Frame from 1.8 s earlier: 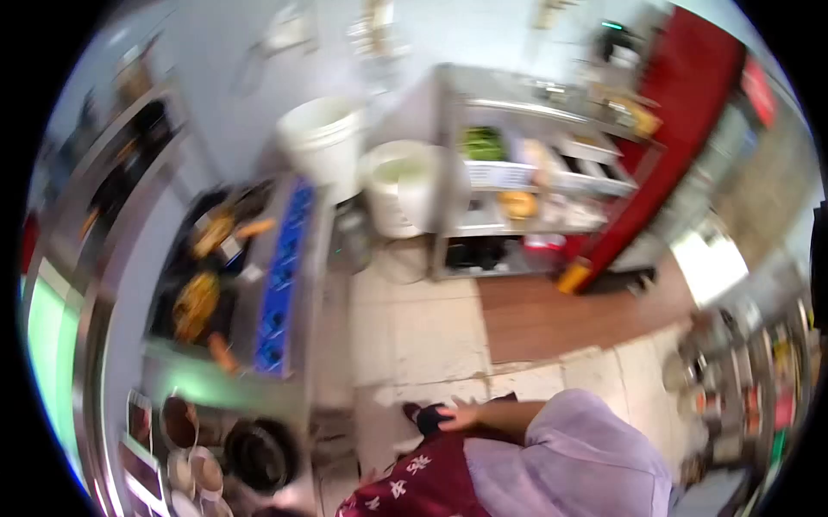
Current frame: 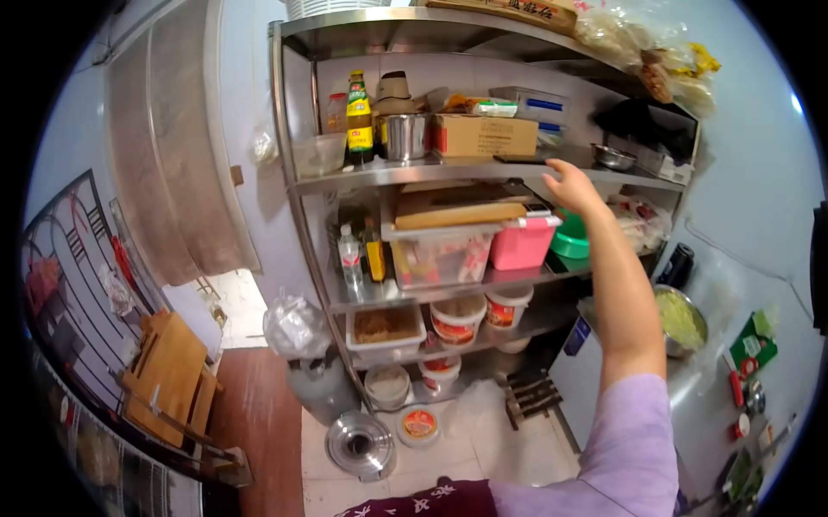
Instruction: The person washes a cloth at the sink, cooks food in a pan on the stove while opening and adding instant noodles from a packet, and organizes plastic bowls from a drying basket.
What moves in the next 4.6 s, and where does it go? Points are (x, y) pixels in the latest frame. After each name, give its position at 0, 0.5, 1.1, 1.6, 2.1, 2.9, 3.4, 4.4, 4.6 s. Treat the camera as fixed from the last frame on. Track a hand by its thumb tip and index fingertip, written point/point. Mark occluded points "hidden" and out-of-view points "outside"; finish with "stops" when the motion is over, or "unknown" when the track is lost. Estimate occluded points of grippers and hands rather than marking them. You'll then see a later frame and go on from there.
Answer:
green and white noodle packet: (493, 107) (457, 115) (387, 136) hidden hidden hidden hidden hidden hidden

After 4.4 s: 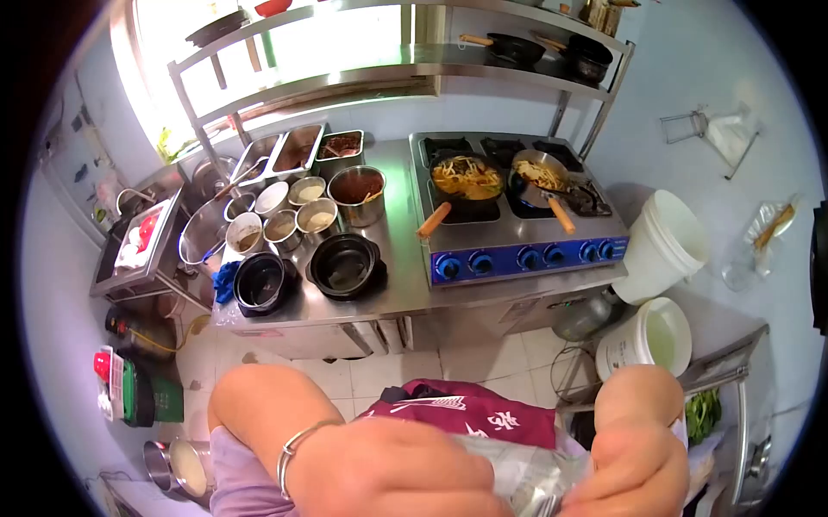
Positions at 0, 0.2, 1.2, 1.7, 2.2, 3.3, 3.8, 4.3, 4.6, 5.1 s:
green and white noodle packet: (524, 476) (458, 387) (421, 343) (397, 314) (374, 267) (340, 231) (353, 244) (373, 197) (379, 179) (371, 196)
instant noodle block: hidden hidden hidden (420, 295) (396, 260) (372, 234) (388, 244) (411, 170) (456, 131) (467, 172)
left hand: outside/(510, 515) (434, 357)/(448, 341) (410, 290)/(411, 294) (367, 254)/(378, 266) (319, 226)/(334, 228) (310, 230)/(338, 218) (329, 240)/(352, 229) (348, 188)/(373, 182) (353, 168)/(383, 162) (331, 175)/(369, 169)
right hand: outside (470, 364)/(470, 356) (429, 304)/(428, 300) (447, 321)/(450, 315) (543, 260)/(537, 265) (394, 259)/(406, 238) (369, 243)/(379, 221) (409, 142)/(418, 135) (469, 105)/(473, 104) (470, 150)/(478, 142)

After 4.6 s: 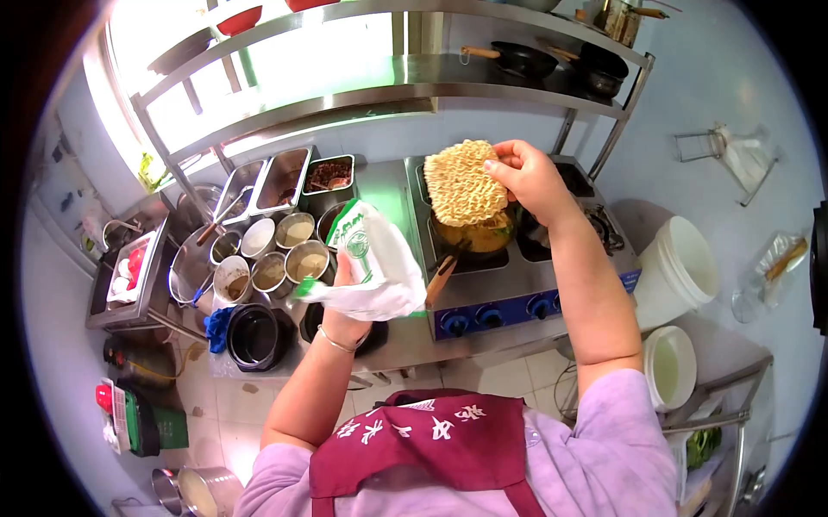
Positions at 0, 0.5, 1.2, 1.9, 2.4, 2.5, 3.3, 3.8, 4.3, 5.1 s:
green and white noodle packet: (373, 265) (358, 298) (410, 222) (465, 189) (463, 186) (460, 186) (344, 327) (333, 377) (293, 404) (161, 451)
instant noodle block: (464, 182) (472, 214) (480, 218) (480, 218) (480, 218) (480, 218) (480, 218) (480, 218) (480, 218) hidden
left hand: (339, 254)/(377, 239) (314, 271)/(359, 253) (401, 194)/(403, 202) (483, 165)/(463, 158) (482, 159)/(467, 149) (478, 156)/(463, 147) (376, 320)/(371, 295) (295, 399)/(297, 380) (250, 430)/(242, 412) (132, 471)/(130, 465)
right hand: (485, 165)/(489, 159) (478, 196)/(487, 184) (484, 259)/(487, 251) (495, 235)/(493, 226) (477, 240)/(480, 226) (479, 239)/(482, 224) (402, 318)/(383, 287) (333, 383)/(316, 352) (262, 412)/(250, 399) (124, 446)/(121, 438)

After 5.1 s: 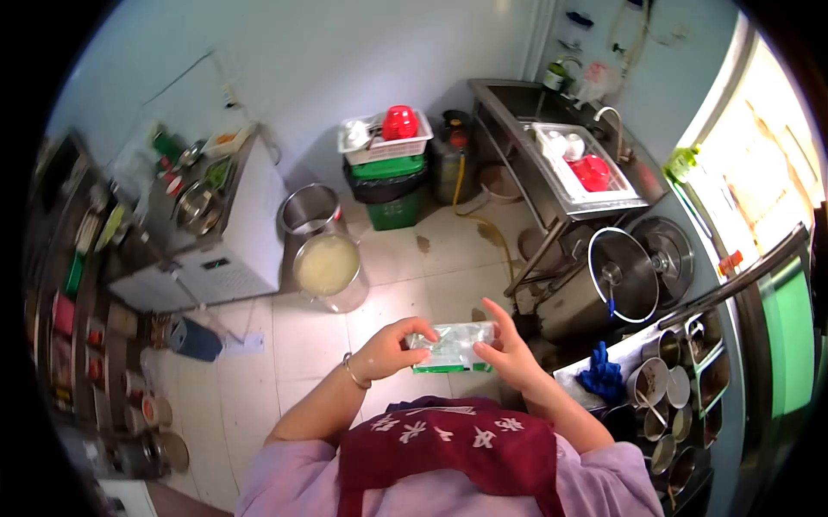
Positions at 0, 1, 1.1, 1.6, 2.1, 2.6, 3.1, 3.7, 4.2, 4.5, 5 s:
green and white noodle packet: (452, 348) (560, 175) (561, 171) (545, 177) (539, 167) (542, 172) (542, 172) (542, 172) (542, 172) (542, 172) hidden
stack of red handled bowls: (591, 172) (591, 172) (591, 172) (591, 172) (591, 172) (591, 172) (587, 171) (590, 175) (597, 170) (596, 164) (596, 148)
left hand: (428, 359)/(434, 345) (413, 138)/(417, 142) (422, 129)/(426, 133) (466, 123)/(468, 128) unknown
right hand: (477, 344)/(477, 317) (567, 164)/(560, 161) (565, 161)/(560, 158) (549, 160)/(548, 167) (545, 147)/(548, 159) (567, 156)/(563, 158) (568, 159)/(563, 165) (571, 163)/(571, 169) (578, 161)/(578, 169) (578, 157)/(580, 166) (585, 144)/(581, 146)

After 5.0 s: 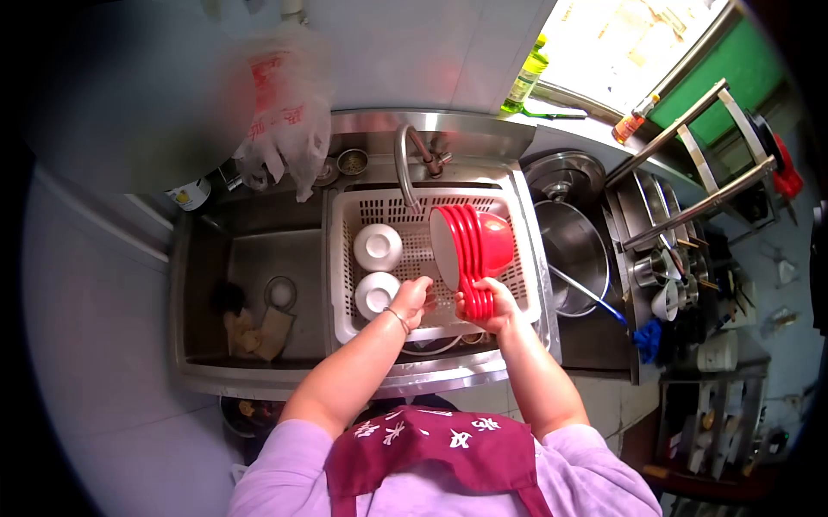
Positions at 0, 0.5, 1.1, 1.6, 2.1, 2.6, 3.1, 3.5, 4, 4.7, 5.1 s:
stack of red handled bowls: (468, 247) (467, 250) (459, 264) (452, 294) (606, 407) (717, 392) (768, 257) (757, 219) (734, 174) (729, 166) (729, 166)
left hand: (432, 277)/(436, 281) (447, 271)/(452, 265) (436, 286)/(432, 271) (418, 317)/(428, 311) (589, 407)/(588, 386) (721, 382)/(719, 370) (779, 238)/(769, 244) (766, 200)/(761, 214) (759, 265)/(749, 257) (611, 475)/(594, 471) outside
right hand: (477, 284)/(463, 285) (499, 302)/(479, 306) (483, 329)/(476, 307) (486, 379)/(480, 354) (610, 475)/(609, 448) (715, 443)/(710, 431) (783, 298)/(774, 294) (782, 251)/(771, 250) (760, 194)/(751, 191) (619, 433)/(610, 424) (585, 457)/(581, 447)

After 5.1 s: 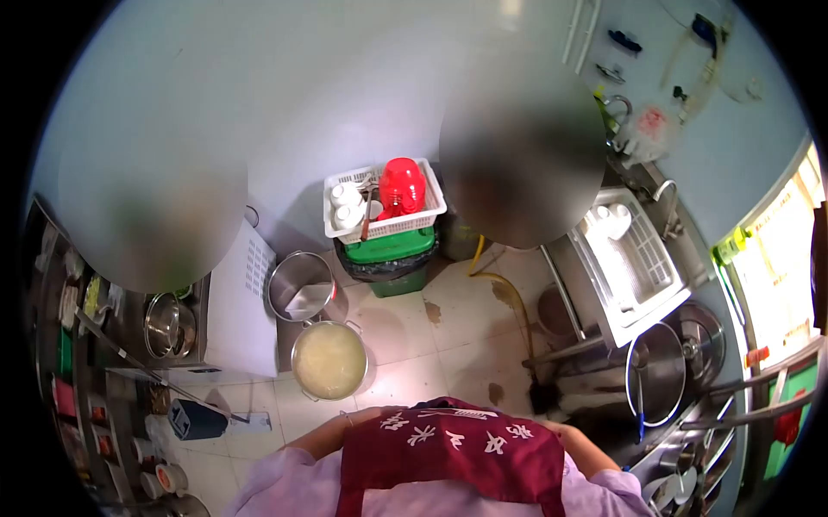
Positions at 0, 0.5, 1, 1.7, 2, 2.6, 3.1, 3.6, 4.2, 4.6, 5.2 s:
stack of red handled bowls: (402, 185) (402, 185) (402, 185) (400, 183) (403, 179) (397, 148) (402, 159) (468, 182) (628, 472) hidden hidden
left hand: (394, 412)/(401, 407) (366, 276)/(364, 277) (364, 209)/(366, 211) (394, 207)/(398, 211) (393, 205)/(398, 210) (379, 159)/(384, 163) (386, 164)/(386, 160) (445, 168)/(445, 166) (631, 420)/(629, 424) (657, 449)/(657, 451) (653, 452)/(651, 448)
right hand: (526, 432)/(529, 431) (487, 250)/(488, 252) (424, 196)/(427, 202) (400, 201)/(410, 201) (401, 196)/(406, 200) (393, 162)/(393, 164) (404, 157)/(410, 164) (478, 194)/(492, 193) (603, 499)/(612, 489) unknown

